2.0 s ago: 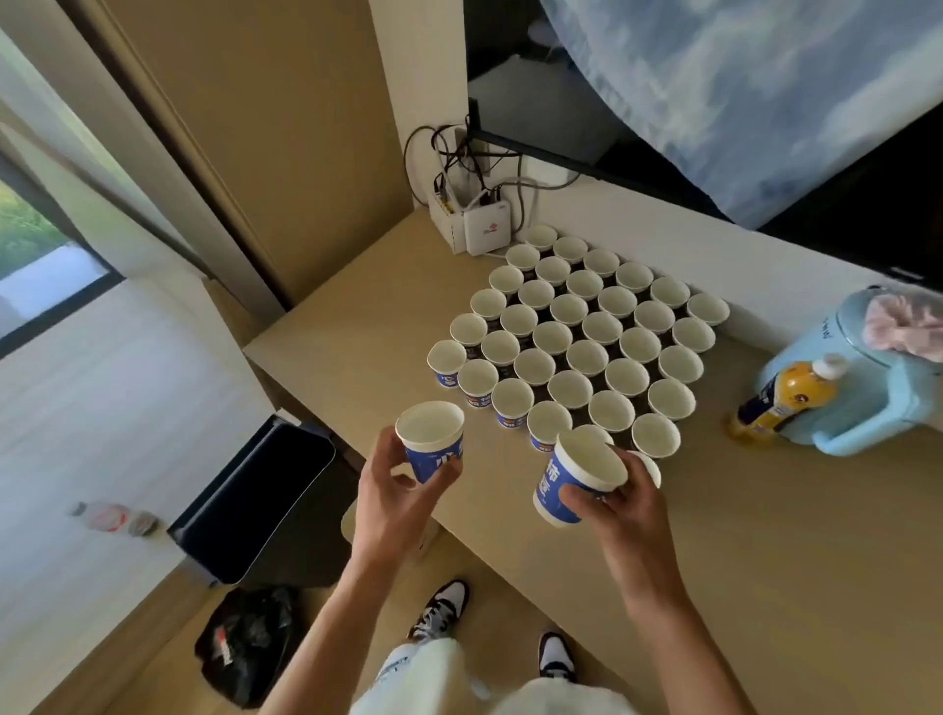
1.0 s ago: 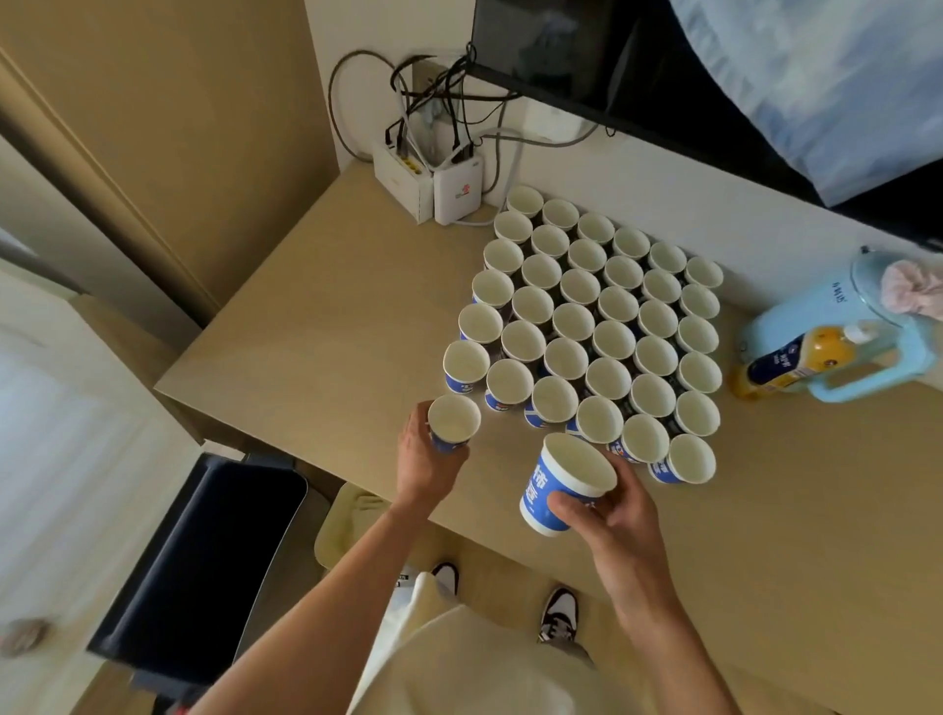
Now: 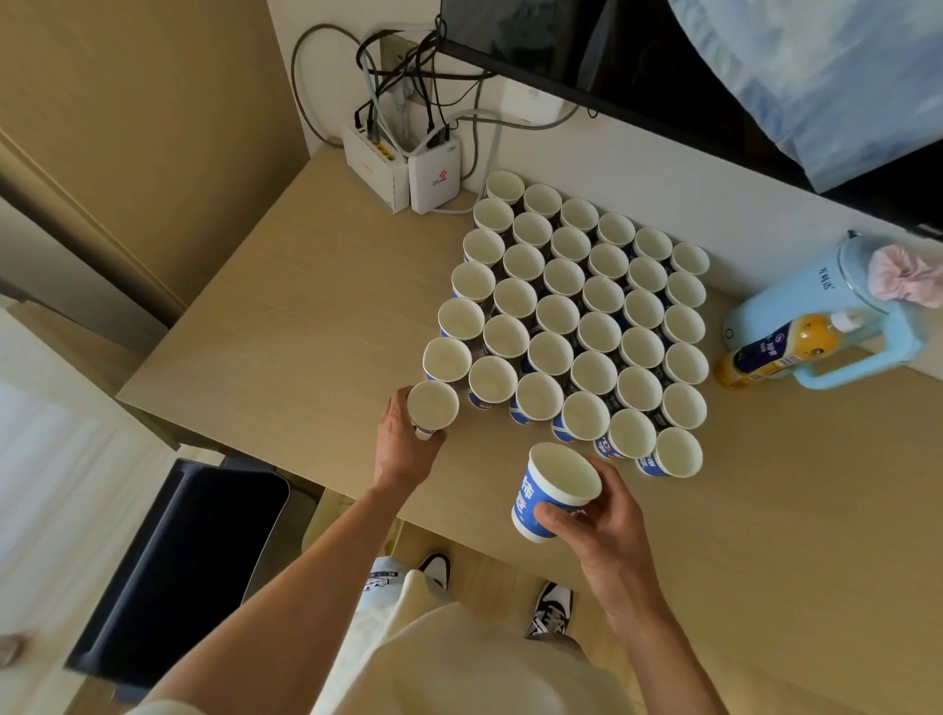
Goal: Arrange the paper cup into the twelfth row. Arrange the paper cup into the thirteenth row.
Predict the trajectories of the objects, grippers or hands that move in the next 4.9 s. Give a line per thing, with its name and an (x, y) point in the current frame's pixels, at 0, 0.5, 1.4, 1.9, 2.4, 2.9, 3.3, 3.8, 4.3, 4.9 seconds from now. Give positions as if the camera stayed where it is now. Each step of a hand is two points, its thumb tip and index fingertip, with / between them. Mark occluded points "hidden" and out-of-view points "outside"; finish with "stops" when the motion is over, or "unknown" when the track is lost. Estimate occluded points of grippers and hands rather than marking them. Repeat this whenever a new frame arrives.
blue and white paper cup: (553, 491) (541, 489) (484, 428) (493, 424) stops
left hand: (445, 435)/(419, 398) (432, 462)/(397, 419) (414, 472)/(398, 454) (453, 466)/(441, 447) (724, 491)/(707, 464) outside outside outside outside outside
right hand: (542, 515)/(559, 462) (534, 510)/(548, 465) (465, 447)/(500, 414) (494, 474)/(527, 447) (783, 542)/(852, 543) outside outside outside outside outside

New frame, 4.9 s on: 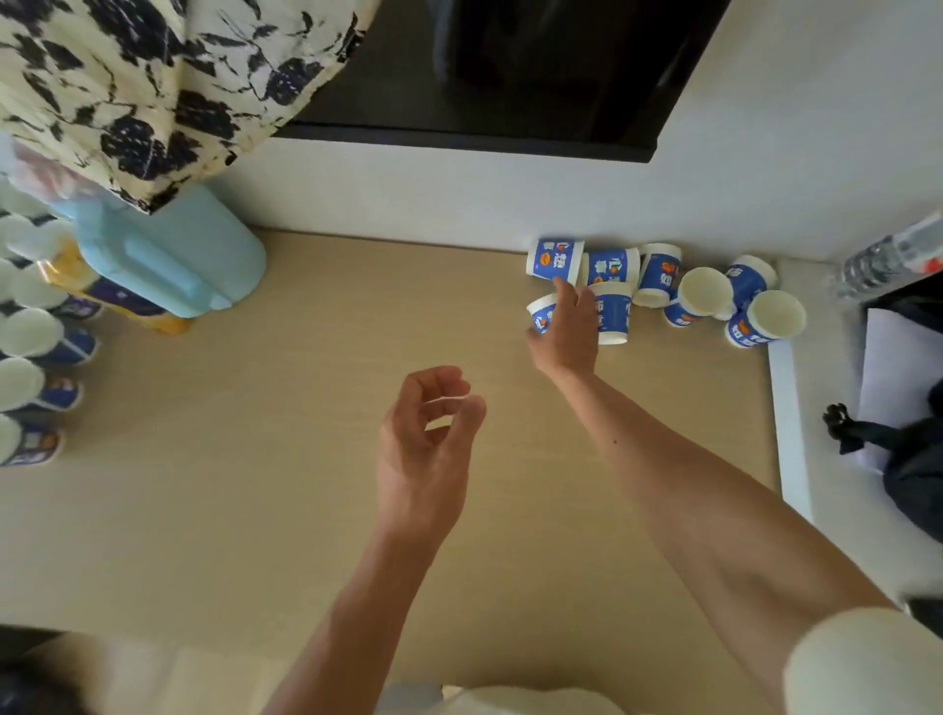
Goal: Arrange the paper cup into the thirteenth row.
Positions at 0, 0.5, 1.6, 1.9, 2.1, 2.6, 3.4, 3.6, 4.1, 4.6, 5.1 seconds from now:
blue and white paper cup: (547, 314) (539, 359) (497, 418) (441, 448) (385, 476) outside outside outside outside outside outside
blue and white paper cup: (611, 314) (611, 314) (595, 302) (573, 328) (529, 369) (79, 651) outside outside outside outside outside
left hand: (474, 401)/(466, 382) (521, 399)/(482, 374) (527, 423)/(489, 392) (472, 450)/(435, 421) (411, 485)/(383, 447) outside outside outside outside outside outside
right hand: (532, 329)/(558, 284) (532, 362)/(558, 314) (569, 306)/(614, 305) (552, 330)/(575, 325) (511, 376)/(533, 351) (72, 688)/(104, 588) outside outside outside outside outside

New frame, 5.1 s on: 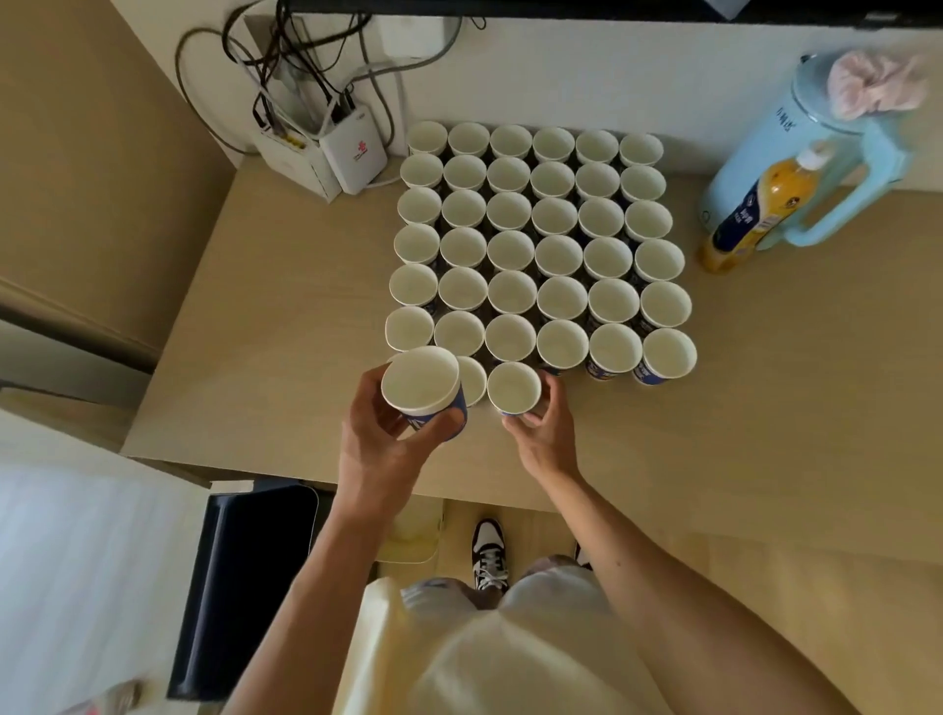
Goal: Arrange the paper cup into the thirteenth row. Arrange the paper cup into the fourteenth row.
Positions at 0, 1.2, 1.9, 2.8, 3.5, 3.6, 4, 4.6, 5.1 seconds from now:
blue and white paper cup: (426, 392) (595, 411) (571, 397) (588, 389) stops
left hand: (463, 421)/(420, 370) (547, 426)/(525, 382) (506, 423)/(499, 401) (848, 428)/(821, 398) outside outside outside outside outside
right hand: (502, 416)/(531, 377) (571, 442)/(599, 392) (550, 425)/(582, 386) (866, 423)/(939, 401) outside outside outside outside outside

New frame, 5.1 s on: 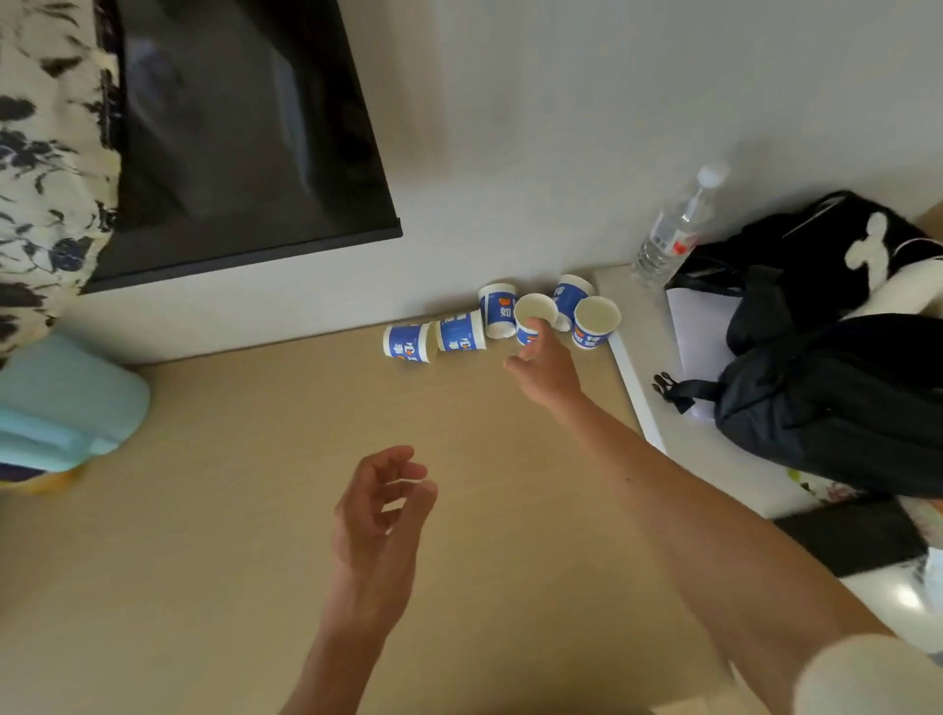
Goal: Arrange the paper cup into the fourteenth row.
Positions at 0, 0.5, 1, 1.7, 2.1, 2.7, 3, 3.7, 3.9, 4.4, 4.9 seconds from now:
blue and white paper cup: (408, 342) (399, 353) (402, 320) (383, 390) (363, 410) (334, 446) (331, 453) (194, 646) outside outside outside
blue and white paper cup: (461, 332) (461, 332) (461, 332) (461, 332) (461, 332) (443, 327) (433, 364) (311, 567) (207, 676) outside outside
left hand: (431, 486)/(417, 455) (396, 541)/(384, 517) (391, 529)/(382, 508) (386, 451)/(343, 415) (394, 419)/(362, 401) (370, 454)/(339, 437) (369, 463)/(339, 444) (247, 648)/(213, 593) outside outside outside
right hand: (510, 362)/(522, 328) (398, 365)/(412, 358) (409, 349)/(428, 340) (408, 381)/(406, 386) (408, 375)/(411, 346) (461, 347)/(458, 313) (439, 382)/(442, 336) (302, 615)/(308, 515) outside/(199, 621) outside outside

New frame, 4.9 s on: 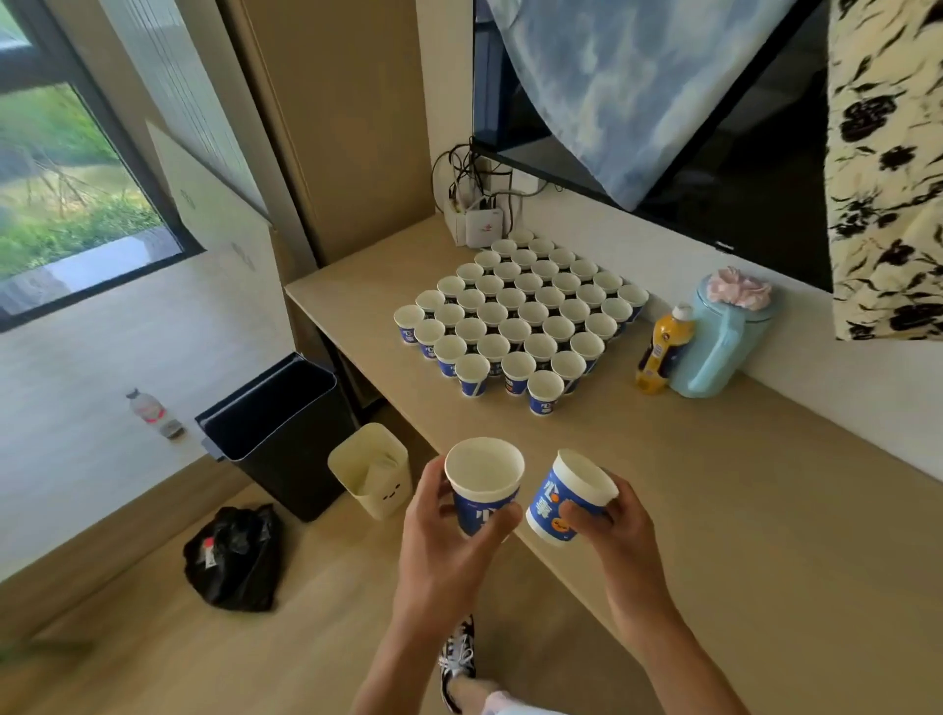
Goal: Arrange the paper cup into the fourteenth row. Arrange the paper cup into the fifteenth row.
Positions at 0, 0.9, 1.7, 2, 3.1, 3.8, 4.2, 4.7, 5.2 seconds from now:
blue and white paper cup: (483, 484) (455, 322) (438, 316) (442, 320) (528, 402) (524, 411) (532, 405) stops
blue and white paper cup: (567, 497) (492, 391) stops
left hand: (525, 508)/(486, 462) (467, 348)/(458, 314) (446, 342)/(448, 315) (449, 349)/(453, 320) (483, 393)/(491, 363) (477, 368)/(482, 352) (502, 346)/(504, 337) (546, 349)/(549, 339) (663, 477)/(668, 454)
right hand: (564, 516)/(576, 472) (470, 404)/(504, 390) (483, 407)/(518, 398) (482, 410)/(515, 407) (507, 416)/(541, 407) (509, 433)/(544, 418) (558, 432)/(595, 424) (601, 389)/(626, 376) (742, 523)/(766, 507)

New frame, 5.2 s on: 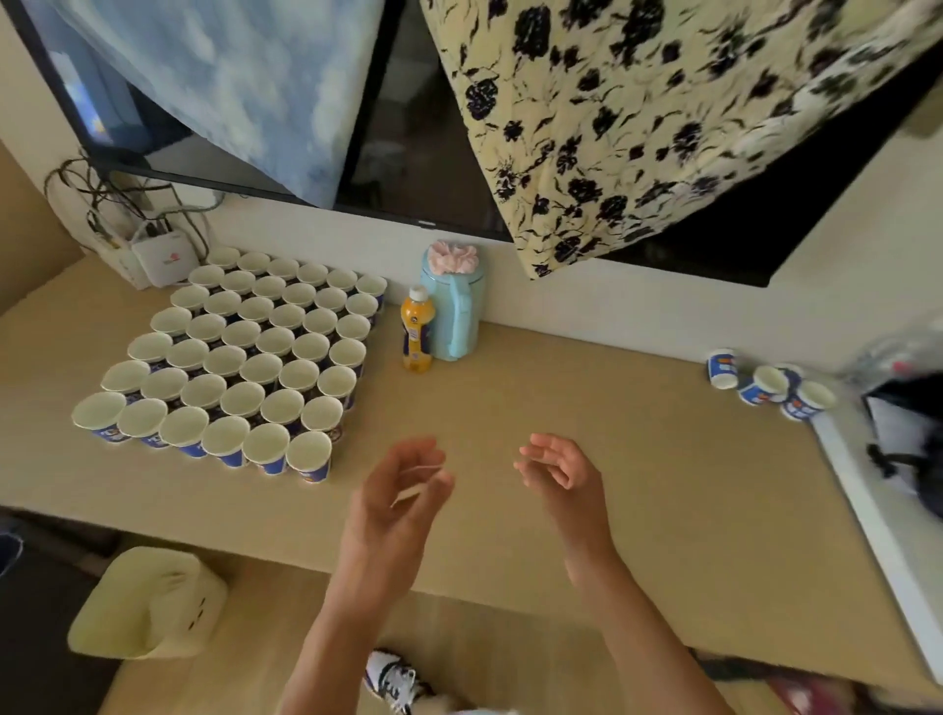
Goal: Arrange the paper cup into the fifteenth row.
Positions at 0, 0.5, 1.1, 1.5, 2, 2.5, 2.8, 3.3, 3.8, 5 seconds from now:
blue and white paper cup: (807, 400) (807, 400) (807, 400) (807, 400) (813, 395) (816, 403) (839, 413) (809, 403) (800, 410) (669, 458)
blue and white paper cup: (765, 385) (765, 385) (765, 385) (765, 385) (765, 385) (765, 385) (765, 385) (765, 385) (761, 382) (707, 419)
left hand: (446, 479)/(442, 451) (690, 482)/(684, 458) (900, 425)/(856, 412) (890, 422)/(862, 412) (857, 416)/(835, 407) (862, 433)/(852, 417) (871, 439)/(809, 387) (838, 415)/(796, 378) (824, 418)/(782, 383) (696, 458)/(654, 444)
right hand: (520, 466)/(529, 443) (719, 488)/(723, 471) (846, 436)/(838, 425) (814, 417)/(817, 411) (791, 421)/(796, 410) (828, 411)/(821, 399) (867, 419)/(854, 407) (880, 412)/(852, 395) (754, 402)/(772, 369) (708, 433)/(697, 400)

